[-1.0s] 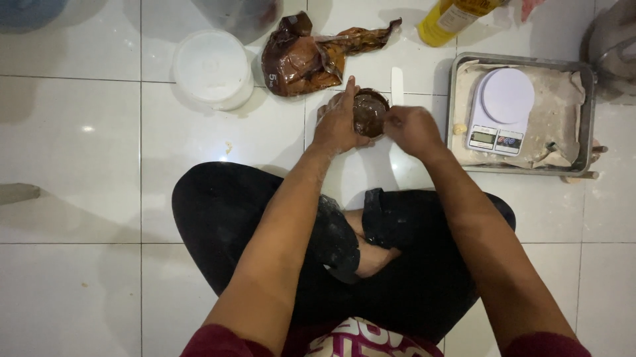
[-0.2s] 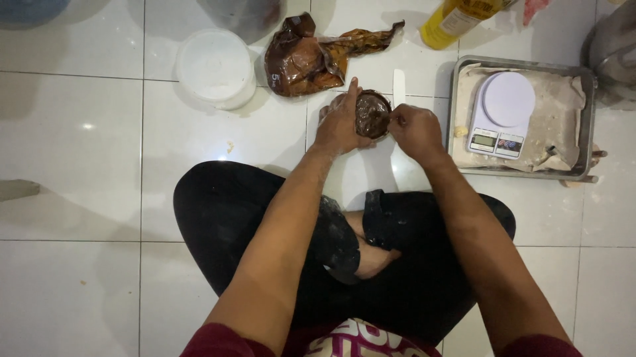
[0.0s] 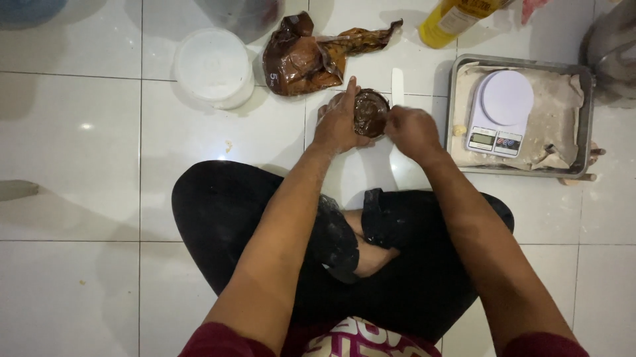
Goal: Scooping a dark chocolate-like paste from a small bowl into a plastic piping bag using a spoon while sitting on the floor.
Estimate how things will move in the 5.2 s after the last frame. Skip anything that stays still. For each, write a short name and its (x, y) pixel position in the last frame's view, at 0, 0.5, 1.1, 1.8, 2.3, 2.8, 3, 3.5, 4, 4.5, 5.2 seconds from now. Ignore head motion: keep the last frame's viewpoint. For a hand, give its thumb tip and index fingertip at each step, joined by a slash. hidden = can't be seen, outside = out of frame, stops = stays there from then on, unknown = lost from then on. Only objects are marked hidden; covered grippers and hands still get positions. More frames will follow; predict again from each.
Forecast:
left hand: (370, 142)/(351, 79) (369, 141)/(351, 79) (370, 143)/(352, 78) (369, 143)/(353, 80) (368, 142)/(352, 79) (368, 143)/(353, 80) (368, 142)/(353, 80) (356, 146)/(362, 80) (366, 152)/(357, 81) (365, 146)/(356, 80) (366, 146)/(356, 80)
right hand: (390, 124)/(391, 120) (394, 122)/(393, 118) (393, 127)/(394, 121) (397, 113)/(397, 109) (401, 122)/(400, 119) (395, 128)/(392, 124) (395, 128)/(393, 124) (397, 128)/(396, 124) (398, 126)/(398, 123) (401, 121)/(401, 118) (397, 132)/(398, 131)

